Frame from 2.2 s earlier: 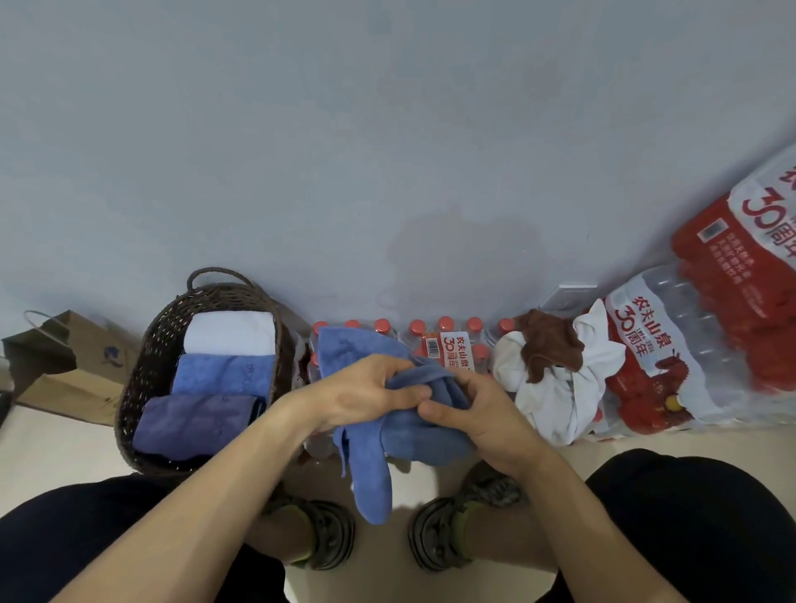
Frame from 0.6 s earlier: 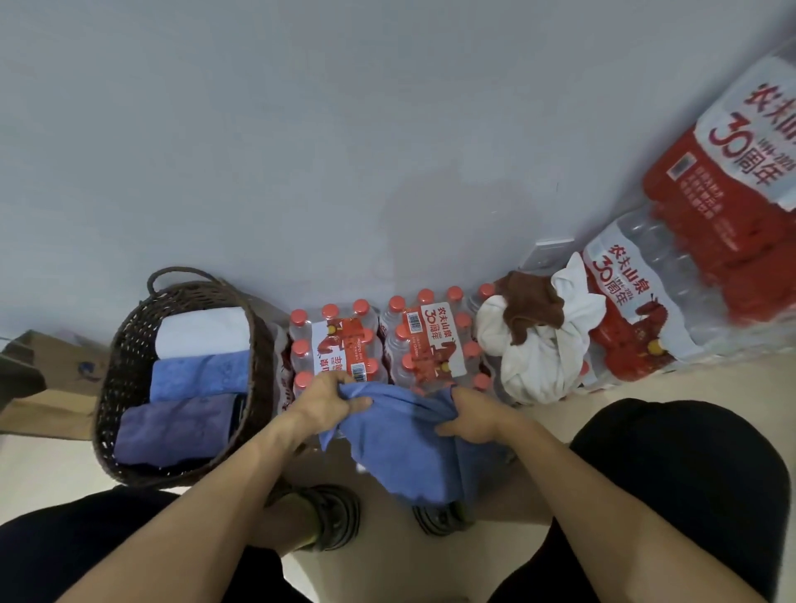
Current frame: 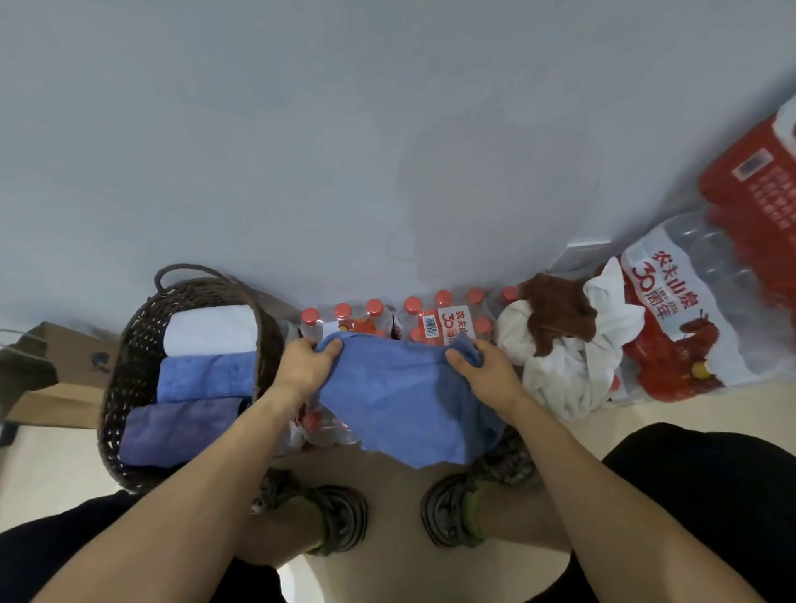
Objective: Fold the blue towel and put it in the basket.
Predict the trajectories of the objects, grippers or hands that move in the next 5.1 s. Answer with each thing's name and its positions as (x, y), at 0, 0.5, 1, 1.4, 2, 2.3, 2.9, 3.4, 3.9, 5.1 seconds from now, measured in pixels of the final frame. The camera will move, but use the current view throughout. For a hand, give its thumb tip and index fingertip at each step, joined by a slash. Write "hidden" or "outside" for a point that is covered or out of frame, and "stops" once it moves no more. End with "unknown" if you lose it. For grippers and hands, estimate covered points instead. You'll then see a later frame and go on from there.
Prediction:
blue towel: (404, 395) (411, 377) (406, 371) (405, 369) (408, 372) (406, 373) (408, 379) (413, 382) (411, 379) (408, 373)
left hand: (338, 336)/(329, 359) (350, 308)/(330, 328) (321, 295)/(322, 309) (331, 290)/(318, 297) (359, 424)/(335, 427) (361, 423)/(330, 431) (338, 405)/(328, 434) (330, 373)/(312, 371) (373, 438)/(351, 451) (409, 450)/(397, 445)
right hand: (446, 351)/(453, 349) (483, 320)/(488, 320) (477, 302)/(484, 306) (470, 301)/(483, 309) (462, 311)/(474, 306) (470, 390)/(485, 376) (475, 418)/(477, 421) (485, 368)/(513, 349) (437, 420)/(436, 401) (413, 404)/(425, 402)

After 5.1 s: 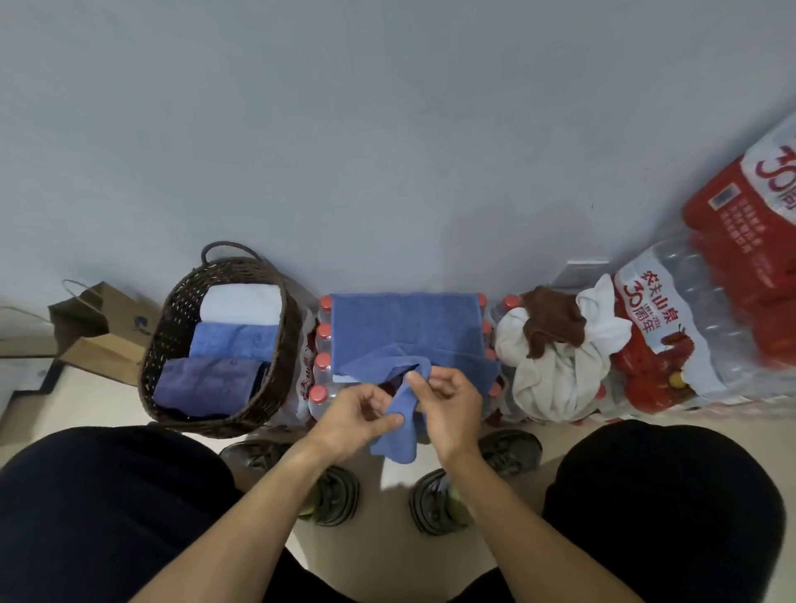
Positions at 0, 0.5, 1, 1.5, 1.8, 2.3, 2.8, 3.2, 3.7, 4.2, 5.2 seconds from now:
blue towel: (408, 351) (407, 350) (408, 352) (405, 352) (405, 361) (417, 370) (424, 367) (416, 351) stops
left hand: (402, 419)/(392, 413) (372, 375)/(379, 381) (383, 374)/(362, 362) (384, 365)/(378, 369) (357, 341)/(353, 350) (337, 334)/(345, 362) (368, 356)/(331, 382) (352, 301)/(352, 338) (343, 300)/(332, 321) (344, 303)/(339, 292) (337, 300)/(339, 302)
right hand: (410, 377)/(420, 377) (389, 404)/(398, 379) (404, 384)/(406, 382) (402, 399)/(403, 394) (424, 410)/(468, 429) (530, 406)/(518, 399) (524, 320)/(512, 323) (492, 290)/(489, 298) (474, 310)/(476, 311) (470, 302)/(481, 302) (475, 292)/(488, 294)

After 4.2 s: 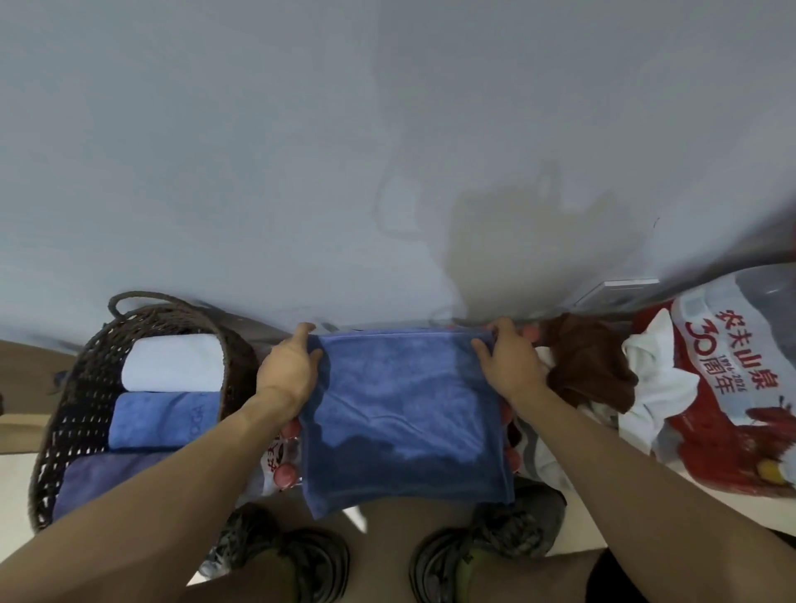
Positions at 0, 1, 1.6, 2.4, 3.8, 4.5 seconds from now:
blue towel: (404, 416) (408, 429) (387, 433) (379, 433) (387, 432) (387, 425)
left hand: (316, 348)/(309, 331) (299, 363)/(302, 363) (322, 355)/(309, 338) (315, 484)/(292, 488) (309, 564)/(299, 555) (325, 448)/(321, 444)
right hand: (477, 339)/(491, 337) (485, 335)/(502, 338) (337, 358)/(338, 322) (323, 331)/(330, 338) (320, 332)/(326, 334) (457, 364)/(466, 352)

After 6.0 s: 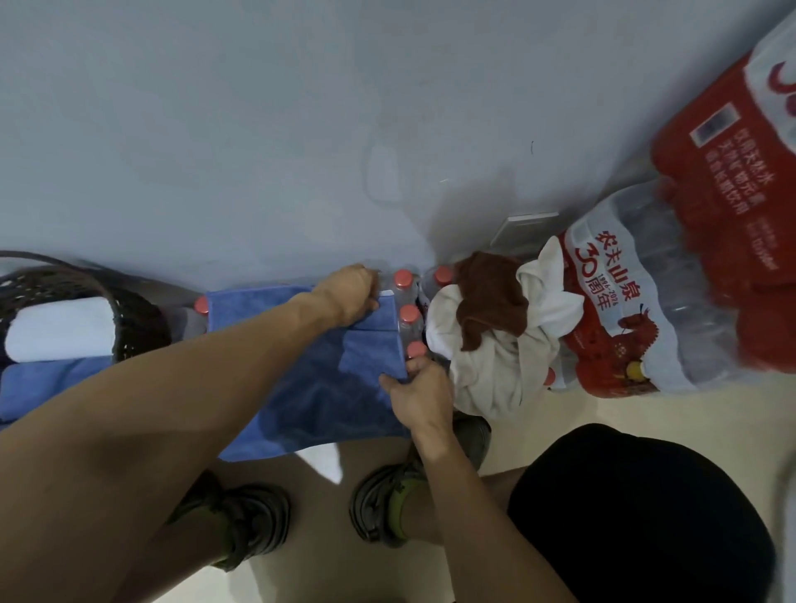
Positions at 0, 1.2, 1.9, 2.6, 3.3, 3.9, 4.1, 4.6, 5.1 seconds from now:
blue towel: (317, 373) (330, 370) (321, 359) (315, 364) (303, 377) (294, 366) (297, 366) (313, 365) (325, 390)
left hand: (373, 300)/(369, 292) (368, 263)/(371, 261) (289, 356)/(273, 321) (332, 449)/(340, 440) (390, 422)/(391, 389) (367, 378)/(362, 391) (379, 426)/(367, 412) (254, 446)/(250, 437) (227, 411)/(222, 428)
right hand: (386, 373)/(397, 380) (411, 432)/(421, 443) (409, 416)/(427, 403) (403, 418)/(409, 415) (390, 387)/(392, 383) (373, 389)/(378, 376) (390, 361)/(390, 352) (428, 371)/(421, 365) (430, 390)/(429, 396)

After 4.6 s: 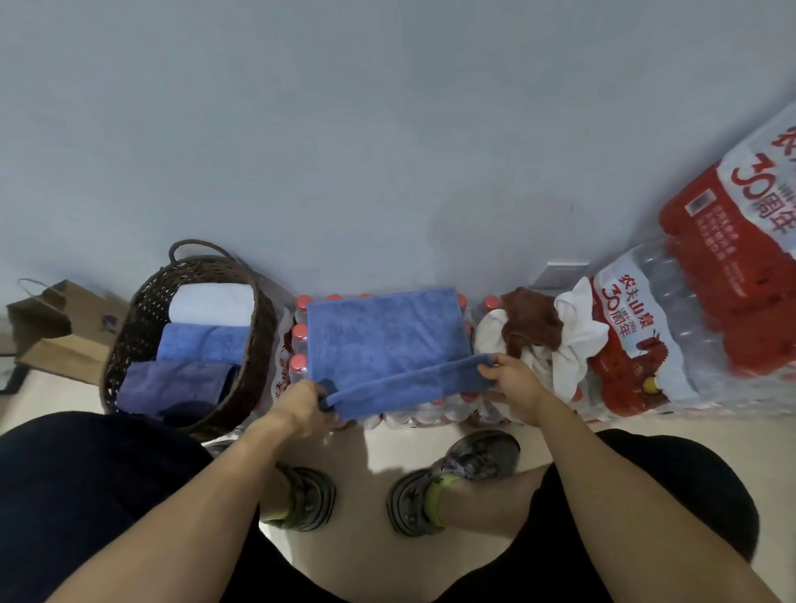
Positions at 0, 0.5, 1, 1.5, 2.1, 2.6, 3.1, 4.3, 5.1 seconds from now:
blue towel: (388, 353) (394, 374) (393, 369) (392, 364) (392, 365) (391, 366) (390, 365) (431, 363) (389, 361)
left hand: (334, 410)/(329, 405) (318, 379)/(312, 392) (318, 342)/(320, 348) (313, 330)/(311, 331) (324, 380)/(305, 379) (310, 391)/(301, 402) (371, 361)/(363, 340) (429, 380)/(427, 347) (377, 339)/(379, 340)
right hand: (478, 368)/(472, 365) (477, 385)/(476, 392) (466, 338)/(465, 341) (468, 335)/(469, 341) (463, 370)/(471, 373) (471, 387)/(479, 392) (457, 361)/(470, 376) (497, 324)/(505, 333) (388, 356)/(389, 341)

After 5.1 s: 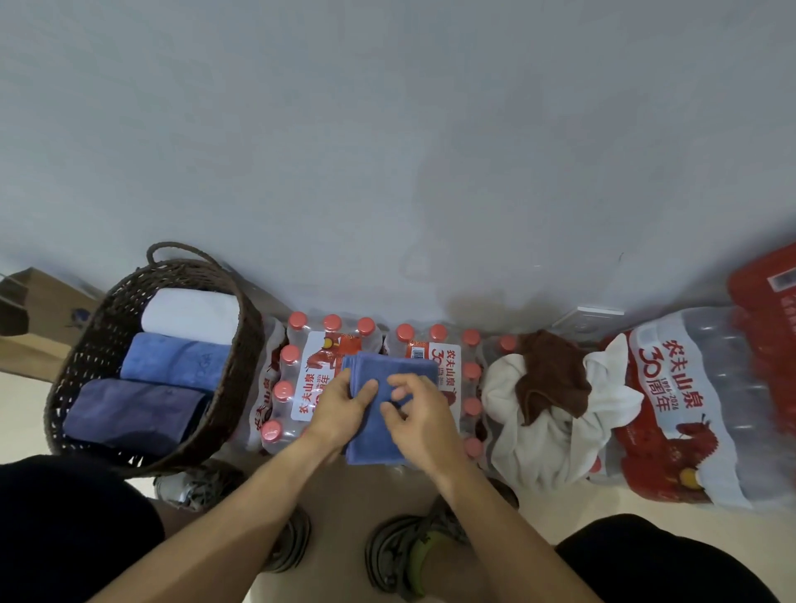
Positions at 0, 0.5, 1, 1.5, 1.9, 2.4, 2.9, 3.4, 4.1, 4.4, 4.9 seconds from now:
blue towel: (386, 408) (382, 400) (381, 399) (390, 399) (416, 434) (427, 412) (430, 414) (422, 422) (418, 423) (422, 428) (429, 440)
left hand: (375, 379)/(377, 379) (352, 381)/(337, 379) (368, 439)/(354, 422) (386, 399)/(392, 382) (391, 379)/(389, 363) (384, 461)/(395, 435) (393, 445)/(405, 424) (387, 404)/(376, 417) (389, 400)/(375, 411) (402, 405)/(387, 420) (407, 427)/(401, 416)
right hand: (385, 404)/(388, 385) (375, 424)/(385, 388) (377, 429)/(386, 391) (396, 415)/(386, 347) (452, 414)/(453, 397) (425, 465)/(425, 429) (454, 468)/(449, 440) (456, 414)/(457, 405) (457, 401)/(461, 408) (464, 403)/(463, 407) (468, 418)/(468, 431)

